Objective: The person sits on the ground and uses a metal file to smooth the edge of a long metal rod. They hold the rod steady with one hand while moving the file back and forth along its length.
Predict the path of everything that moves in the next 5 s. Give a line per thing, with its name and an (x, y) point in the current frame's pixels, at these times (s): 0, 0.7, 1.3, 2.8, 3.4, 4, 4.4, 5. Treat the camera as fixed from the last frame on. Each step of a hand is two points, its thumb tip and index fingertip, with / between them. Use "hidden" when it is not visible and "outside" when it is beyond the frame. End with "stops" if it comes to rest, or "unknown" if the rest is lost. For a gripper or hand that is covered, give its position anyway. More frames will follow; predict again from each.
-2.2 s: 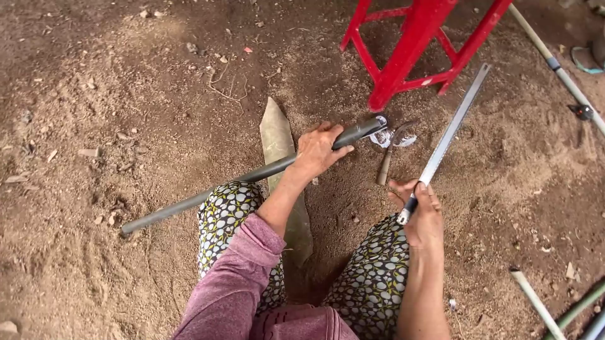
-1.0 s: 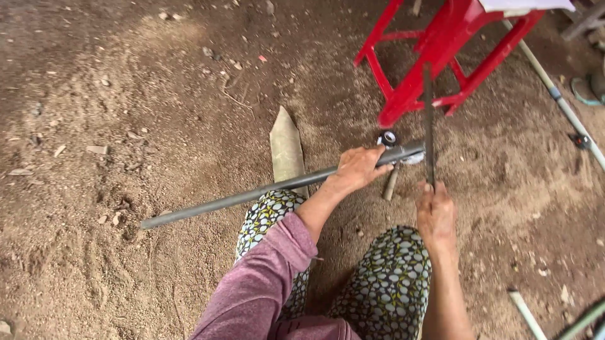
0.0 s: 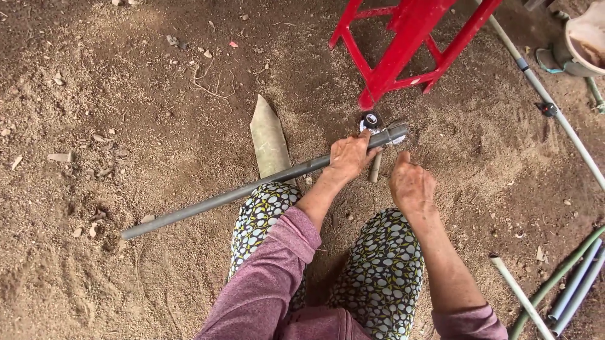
long flat file blade with black handle: (389, 135) (387, 145) (383, 143) (382, 138) (382, 143) (383, 146) (381, 146) (378, 138)
left hand: (374, 148)/(366, 142) (362, 155)/(359, 152) (359, 151)/(356, 152) (361, 151)/(358, 152) (365, 157)/(360, 157) (359, 146)/(355, 147) (358, 150)/(356, 149) (360, 150)/(359, 150)
right hand: (405, 163)/(402, 169) (398, 169)/(397, 164) (395, 168)/(395, 177) (397, 165)/(396, 166) (396, 162)/(391, 174) (399, 177)/(396, 184) (398, 179)/(396, 183) (394, 171)/(393, 168)

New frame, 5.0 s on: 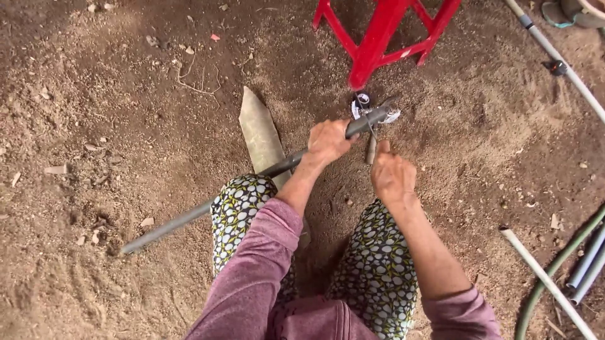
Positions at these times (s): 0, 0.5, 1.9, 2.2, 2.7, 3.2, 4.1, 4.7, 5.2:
right hand: (385, 154)/(385, 151) (391, 161)/(388, 164) (395, 163)/(390, 173) (392, 166)/(393, 168) (389, 159)/(387, 162) (386, 160)/(384, 159) (387, 158)/(385, 158) (389, 165)/(386, 167) (387, 153)/(384, 158)

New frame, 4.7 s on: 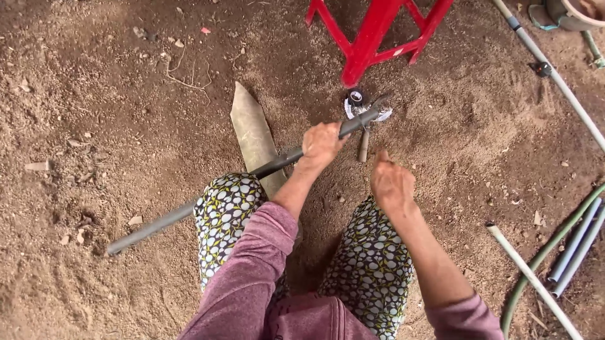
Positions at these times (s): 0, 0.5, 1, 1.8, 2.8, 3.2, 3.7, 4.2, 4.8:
right hand: (385, 162)/(382, 164) (382, 150)/(379, 155) (383, 150)/(382, 156) (380, 159)/(375, 152) (382, 164)/(378, 168) (382, 160)/(378, 164) (380, 151)/(377, 155) (380, 160)/(376, 163) (384, 165)/(379, 161)

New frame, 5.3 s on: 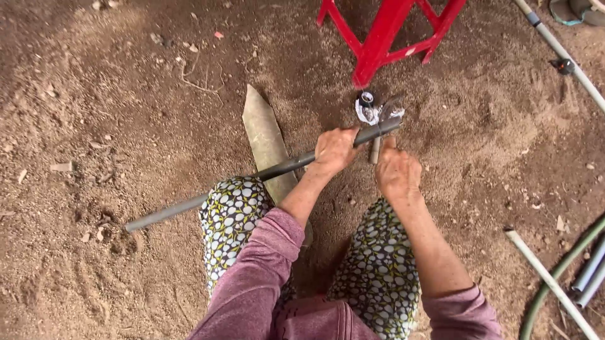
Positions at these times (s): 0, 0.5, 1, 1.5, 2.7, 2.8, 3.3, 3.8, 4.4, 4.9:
long gray pipe: (268, 174) (264, 175) (256, 163) (267, 164) (300, 165) (296, 163) (295, 157) (286, 166) (285, 169) (285, 175)
long flat file blade with black handle: (378, 122) (373, 127) (372, 135) (439, 114) (428, 115) (428, 117) (426, 120) (430, 105) (400, 134) (402, 139)
left hand: (360, 147)/(354, 142) (359, 147)/(355, 140) (345, 137)/(341, 135) (361, 136)/(354, 127) (362, 142)/(353, 134) (359, 137)/(346, 129) (365, 135)/(354, 128) (378, 145)/(371, 137) (391, 154)/(380, 149) (390, 155)/(381, 147)
right hand: (390, 148)/(388, 153) (391, 155)/(389, 157) (390, 169)/(390, 159) (428, 161)/(412, 165) (419, 154)/(407, 158) (417, 153)/(410, 159) (421, 152)/(412, 156) (420, 158)/(405, 162) (415, 162)/(413, 164) (418, 170)/(414, 173)

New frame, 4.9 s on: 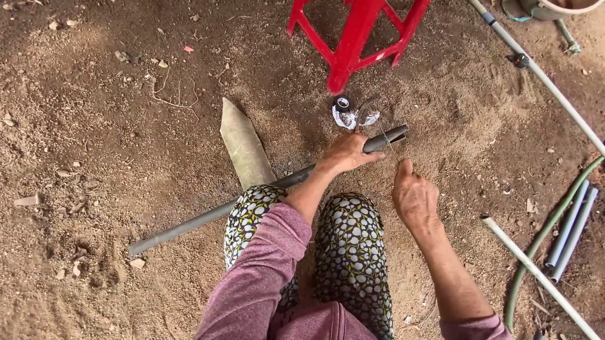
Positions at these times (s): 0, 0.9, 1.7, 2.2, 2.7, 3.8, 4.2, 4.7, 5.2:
long gray pipe: (274, 187) (270, 184) (262, 178) (255, 171) (263, 164) (260, 169) (254, 168) (257, 174) (252, 168)
long flat file blade with black handle: (389, 142) (375, 132) (369, 132) (371, 134) (368, 132) (376, 139) (368, 137) (368, 129) (359, 125)
left hand: (377, 158)/(368, 151) (364, 148)/(355, 144) (352, 139)/(343, 138) (344, 127)/(337, 128) (350, 139)/(346, 138) (360, 149)/(354, 142) (349, 135)/(339, 125) (350, 136)/(343, 136) (341, 130)/(332, 132)
right hand: (407, 172)/(403, 174) (394, 162)/(391, 164) (390, 161)/(386, 160) (387, 167)/(387, 157) (381, 162)/(382, 165) (390, 167)/(386, 170) (386, 167)/(383, 165) (383, 160)/(381, 159) (378, 156)/(376, 155)

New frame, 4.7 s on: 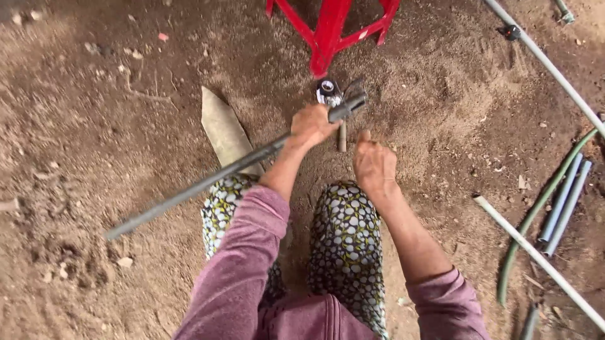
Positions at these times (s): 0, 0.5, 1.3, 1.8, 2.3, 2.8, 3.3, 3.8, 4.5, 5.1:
long gray pipe: (241, 164) (237, 159) (203, 167) (212, 154) (217, 165) (218, 174) (218, 183) (203, 179) (211, 191) (205, 201)
long flat file blade with black handle: (352, 113) (342, 110) (337, 109) (307, 111) (312, 106) (312, 108) (311, 119) (316, 131) (332, 95) (307, 124)
left hand: (334, 121)/(328, 122) (326, 115)/(317, 118) (309, 112)/(305, 113) (293, 115)/(282, 112) (302, 118)/(291, 113) (301, 127)/(296, 123) (298, 138)/(297, 133) (285, 124)/(276, 126) (296, 147)/(288, 140) (300, 157)/(293, 149)
right hand: (368, 144)/(367, 144) (362, 141)/(361, 140) (358, 141)/(355, 136) (338, 136)/(332, 126) (330, 137)/(330, 139) (331, 135)/(329, 136) (328, 139)/(328, 141) (337, 154)/(328, 154) (343, 141)/(332, 149) (327, 157)/(329, 162)

